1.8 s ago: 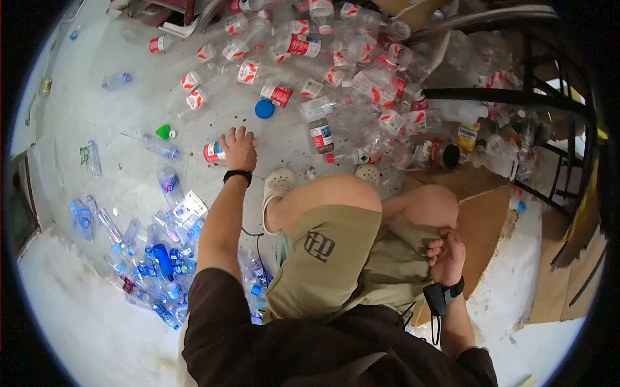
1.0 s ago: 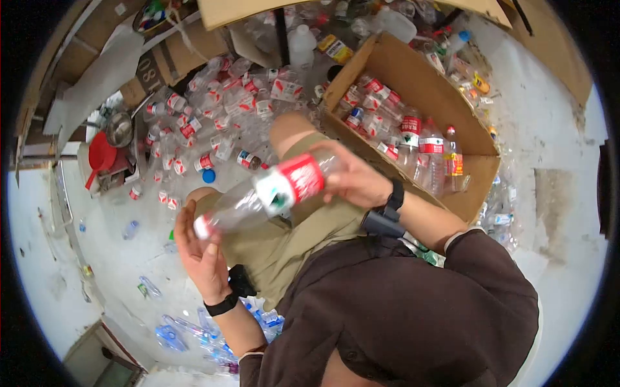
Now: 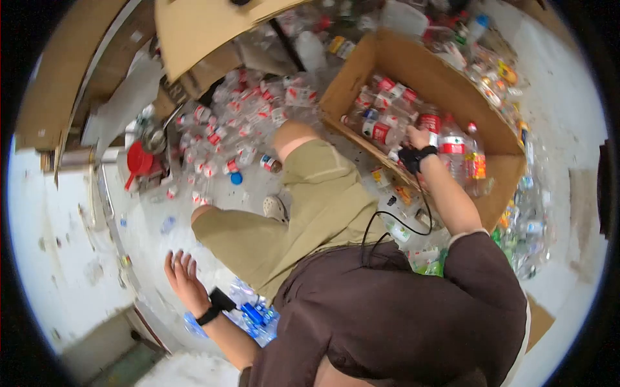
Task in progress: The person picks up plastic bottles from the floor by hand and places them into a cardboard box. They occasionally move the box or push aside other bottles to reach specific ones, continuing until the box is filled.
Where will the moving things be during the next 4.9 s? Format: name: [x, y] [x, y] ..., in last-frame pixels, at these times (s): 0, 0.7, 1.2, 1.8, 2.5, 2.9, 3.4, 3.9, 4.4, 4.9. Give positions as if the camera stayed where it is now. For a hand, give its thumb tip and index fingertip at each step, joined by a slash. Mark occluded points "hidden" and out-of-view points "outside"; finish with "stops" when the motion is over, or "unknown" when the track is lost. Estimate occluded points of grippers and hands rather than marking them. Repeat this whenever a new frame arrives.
clear bottle with white label: [246, 152] [246, 152] [251, 153] [218, 153] [378, 115] [370, 101] hidden hidden hidden hidden
clear bottle with white label and red swoosh: [277, 117] [277, 117] [277, 117] [277, 117] [277, 117] [277, 117] [277, 117] [295, 114] [299, 82] [389, 119]
left hand: [176, 262]/[170, 252] [151, 166]/[154, 159] [157, 174]/[162, 167] [157, 168]/[162, 161] [175, 180]/[176, 174] [174, 171]/[176, 165] [163, 177]/[164, 171] [154, 183]/[156, 176] [160, 176]/[162, 170] [166, 176]/[166, 170]
right hand: [409, 126]/[409, 133] [235, 147]/[232, 151] [250, 151]/[264, 156] [220, 143]/[222, 149] [386, 129]/[392, 107] [374, 114]/[383, 92] [246, 127]/[246, 123] [290, 124]/[301, 113] [304, 100]/[311, 86] [403, 140]/[410, 120]

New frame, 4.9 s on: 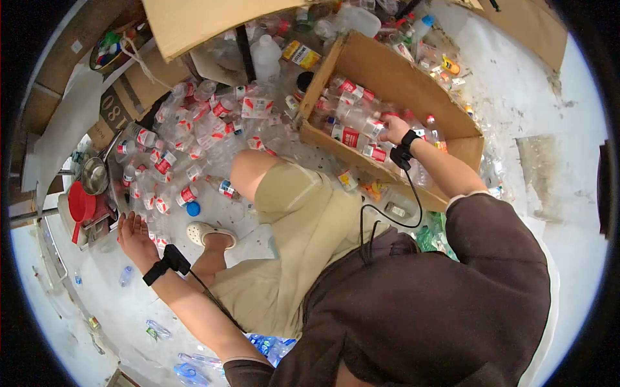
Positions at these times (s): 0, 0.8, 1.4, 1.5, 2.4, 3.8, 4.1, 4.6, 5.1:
clear bottle with white label and red swoosh: [362, 121] [351, 114] stops
clear plastic bottle: hidden hidden [230, 157] [233, 153] [283, 73] hidden hidden hidden hidden
clear bottle with white label and red swoosh: [257, 107] [257, 107] [257, 107] [257, 107] [257, 107] [257, 107] [253, 108] [250, 98] [378, 90]
left hand: [125, 221]/[123, 213] [140, 221]/[131, 212] [113, 227]/[112, 220] [111, 227]/[110, 220] [123, 204]/[121, 196] [123, 203]/[122, 196] [120, 197]/[120, 192] [120, 189]/[120, 183] [130, 205]/[126, 198]
right hand: [380, 139]/[382, 120] [357, 116]/[351, 109] [219, 161]/[214, 155] [238, 158]/[231, 147] [284, 94]/[283, 61] [245, 129]/[245, 123] [246, 115]/[235, 109] [242, 102]/[238, 100] [411, 111]/[413, 95]

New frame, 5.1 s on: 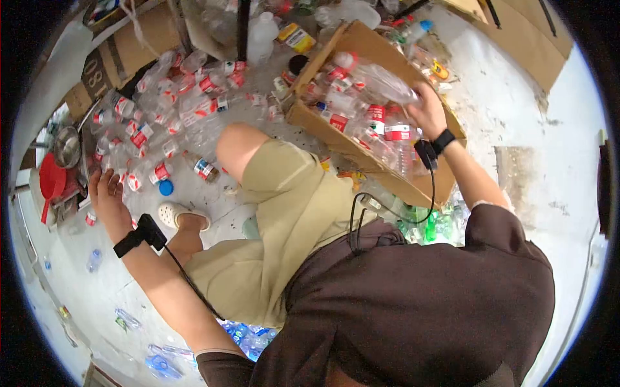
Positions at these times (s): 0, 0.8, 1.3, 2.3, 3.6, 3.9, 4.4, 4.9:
clear bottle with white label and red swoosh: [378, 80] [392, 134] [362, 120] hidden hidden hidden hidden hidden
large clear water jug: [205, 121] [205, 121] [205, 121] [199, 123] [405, 148] [393, 144] stops
left hand: [103, 176]/[100, 168] [118, 187]/[113, 179] [107, 189]/[104, 181] [88, 175]/[88, 166] [127, 183]/[123, 178] [126, 189]/[122, 183] [121, 192]/[117, 185] [96, 191]/[94, 184]
right hand: [410, 104]/[414, 89] [402, 149]/[406, 136] [375, 119]/[372, 112] [183, 98]/[180, 84] [443, 165]/[438, 164] [417, 163]/[416, 164] [418, 141]/[422, 136] [237, 94]/[230, 91]

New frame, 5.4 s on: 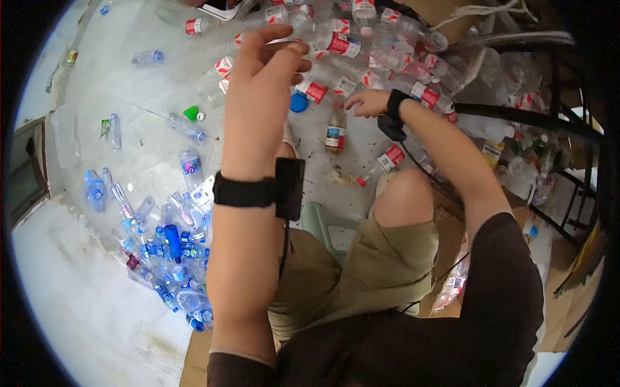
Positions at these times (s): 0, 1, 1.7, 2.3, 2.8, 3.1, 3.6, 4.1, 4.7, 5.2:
small brownish bottle with red and blue label: [336, 131] [450, 135] [462, 272] [477, 263] hidden hidden hidden hidden hidden hidden
clear bottle with white label and red swoosh: hidden hidden hidden hidden hidden hidden [442, 178] [419, 165] [465, 166] [489, 267]
left hand: [292, 50]/[292, 32] [304, 49]/[302, 29] [404, 242]/[405, 221] [337, 304]/[339, 283] [266, 349]/[266, 336] [279, 335]/[282, 316] [379, 123]/[384, 105] [393, 111]/[392, 93] [415, 120]/[414, 104] [397, 116]/[394, 99]
right hand: [354, 114]/[347, 108] [496, 138]/[484, 121] [457, 295]/[456, 291] [472, 277]/[474, 269] [485, 296]/[487, 281] [490, 284]/[490, 270] [429, 194]/[427, 191] [413, 158]/[410, 161] [464, 208]/[455, 207] [474, 288]/[472, 286]

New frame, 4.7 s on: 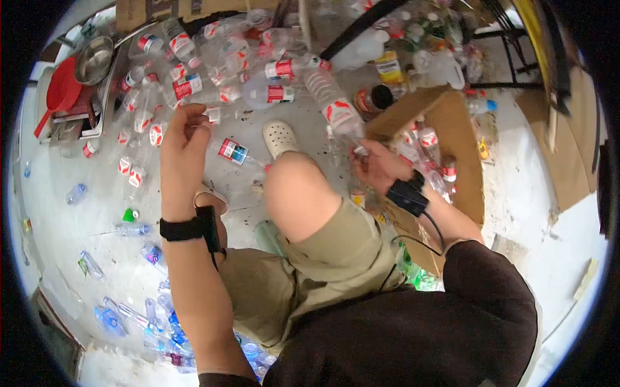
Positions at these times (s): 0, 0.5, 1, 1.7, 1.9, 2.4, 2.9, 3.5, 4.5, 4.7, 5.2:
clear bottle with white label and red swoosh: [334, 104] [457, 170] [440, 163] hidden hidden hidden hidden hidden hidden hidden hidden
clear bottle with white label and red swoosh: [319, 110] [319, 110] [319, 110] [319, 110] [325, 127] [317, 92] [474, 206] [490, 239] hidden hidden hidden
left hand: [205, 125]/[204, 110] [195, 133]/[192, 120] [190, 136]/[187, 123] [177, 135]/[177, 121] [186, 128]/[186, 115] [202, 124]/[201, 109] [179, 166]/[176, 151] [177, 172]/[174, 160] [307, 198]/[306, 193] [266, 190]/[260, 178] [268, 180]/[263, 166]
right hand: [363, 142]/[354, 148] [457, 200]/[454, 199] [450, 179]/[459, 176] [324, 145]/[324, 141] [327, 143]/[337, 135] [318, 121]/[325, 107] [469, 199]/[461, 197] [457, 231]/[457, 221] [336, 161]/[328, 161] [308, 148]/[296, 148] [283, 146]/[273, 145]

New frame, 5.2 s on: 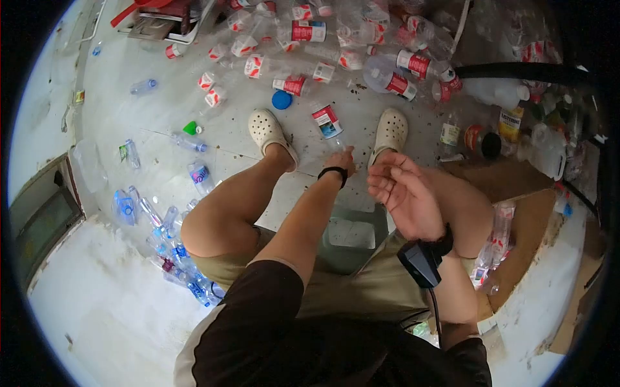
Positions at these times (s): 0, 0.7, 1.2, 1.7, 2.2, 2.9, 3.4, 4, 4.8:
small clear bottle with red cap: [329, 127] [388, 216] [526, 301] [485, 297] [483, 300] [469, 317] [469, 317] hidden hidden
left hand: [350, 164]/[351, 147] [357, 260]/[354, 242] [331, 324]/[335, 310] [341, 329]/[347, 315] [337, 324]/[343, 307] [338, 318]/[340, 296] [332, 307]/[337, 285] [290, 106]/[306, 81] [284, 72]/[289, 46]
right hand: [397, 170]/[387, 161] [381, 241]/[368, 231] [494, 308]/[503, 294] [471, 297]/[472, 296] [466, 299]/[462, 300] [446, 313]/[442, 315] [481, 318]/[474, 313] [481, 118]/[463, 121] [365, 37]/[365, 15]

